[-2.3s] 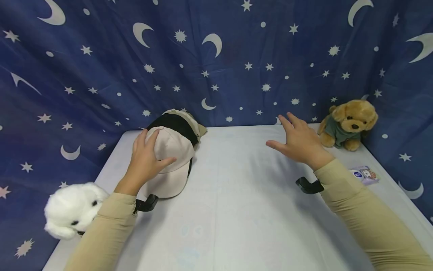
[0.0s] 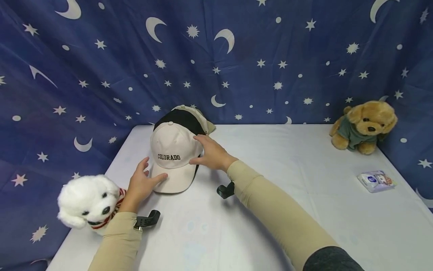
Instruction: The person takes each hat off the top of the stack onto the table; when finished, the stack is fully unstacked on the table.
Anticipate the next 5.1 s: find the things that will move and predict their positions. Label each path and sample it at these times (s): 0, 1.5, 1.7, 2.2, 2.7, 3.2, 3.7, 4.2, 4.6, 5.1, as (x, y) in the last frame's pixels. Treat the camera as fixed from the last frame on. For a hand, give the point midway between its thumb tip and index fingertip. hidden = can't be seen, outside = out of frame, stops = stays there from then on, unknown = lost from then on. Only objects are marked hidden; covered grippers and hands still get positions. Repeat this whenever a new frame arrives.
cream COLORADO cap: (174, 154) (173, 157) (175, 158) (180, 156) (196, 154) (222, 154) (249, 152) (274, 149) (290, 145) (296, 139)
left hand: (156, 165) (159, 166) (160, 166) (164, 165) (178, 163) (201, 166) (227, 163) (252, 162) (267, 158) (274, 150)
right hand: (191, 149) (184, 148) (185, 147) (192, 143) (210, 137) (238, 137) (266, 134) (293, 130) (306, 124) (312, 116)

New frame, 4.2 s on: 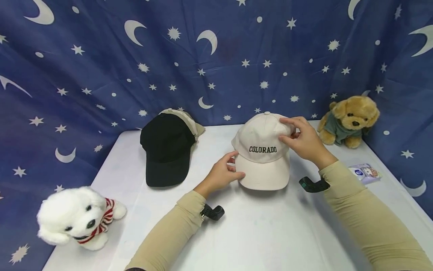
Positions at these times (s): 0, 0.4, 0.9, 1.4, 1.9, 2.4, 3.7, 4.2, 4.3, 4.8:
cream COLORADO cap: (262, 149) (278, 144) (283, 136) (283, 130) (282, 130) (284, 128) (286, 125) (290, 124) stops
left hand: (241, 162) (256, 158) (263, 149) (265, 143) (265, 143) (269, 141) (280, 146) (282, 146) (283, 145) (285, 142)
right hand: (279, 129) (292, 123) (298, 114) (297, 109) (298, 110) (300, 108) (299, 115) (301, 123) (302, 124) (306, 126)

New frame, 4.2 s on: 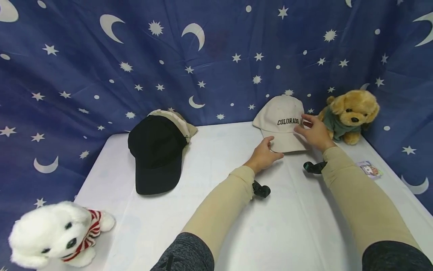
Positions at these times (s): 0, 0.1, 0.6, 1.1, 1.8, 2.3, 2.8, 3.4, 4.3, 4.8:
left hand: (278, 145) (279, 145) (281, 141) (261, 132) (205, 139) (159, 149) (132, 162) (131, 168) (137, 170) (136, 168)
right hand: (298, 120) (298, 121) (302, 123) (294, 120) (259, 128) (223, 142) (197, 150) (176, 154) (172, 153) (167, 154)

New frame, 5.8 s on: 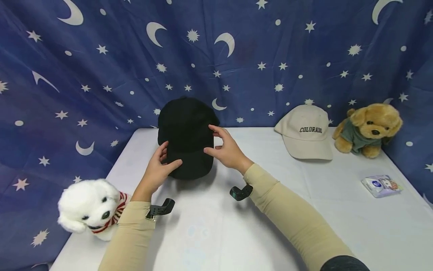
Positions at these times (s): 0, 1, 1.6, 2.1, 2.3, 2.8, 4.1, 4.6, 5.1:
plain black cap: (188, 137) (232, 131) (248, 134) (250, 138) (251, 142) (252, 144) (258, 136) (267, 135) (272, 135)
left hand: (173, 150) (218, 148) (233, 148) (235, 151) (236, 153) (239, 154) (247, 145) (256, 144) (262, 144)
right hand: (206, 137) (248, 131) (264, 128) (267, 127) (267, 126) (265, 123) (268, 118) (277, 117) (283, 116)

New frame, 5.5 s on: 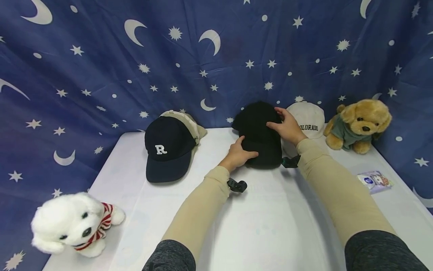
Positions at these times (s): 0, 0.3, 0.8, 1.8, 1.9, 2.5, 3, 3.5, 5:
left hand: (250, 144) (248, 143) (247, 142) (210, 143) (206, 144) (183, 150) (164, 154) (154, 158) (154, 168)
right hand: (271, 115) (270, 115) (273, 120) (265, 129) (262, 130) (240, 139) (226, 143) (212, 146) (189, 138)

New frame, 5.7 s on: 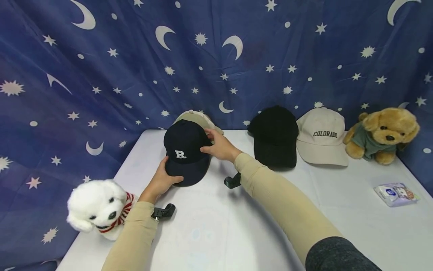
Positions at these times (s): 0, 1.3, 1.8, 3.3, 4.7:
navy cap with white R: (187, 152) (190, 161) (194, 160) (224, 162) (270, 168)
left hand: (174, 166) (174, 162) (178, 162) (202, 164) (242, 178)
right hand: (202, 139) (199, 144) (205, 140) (233, 133) (288, 133)

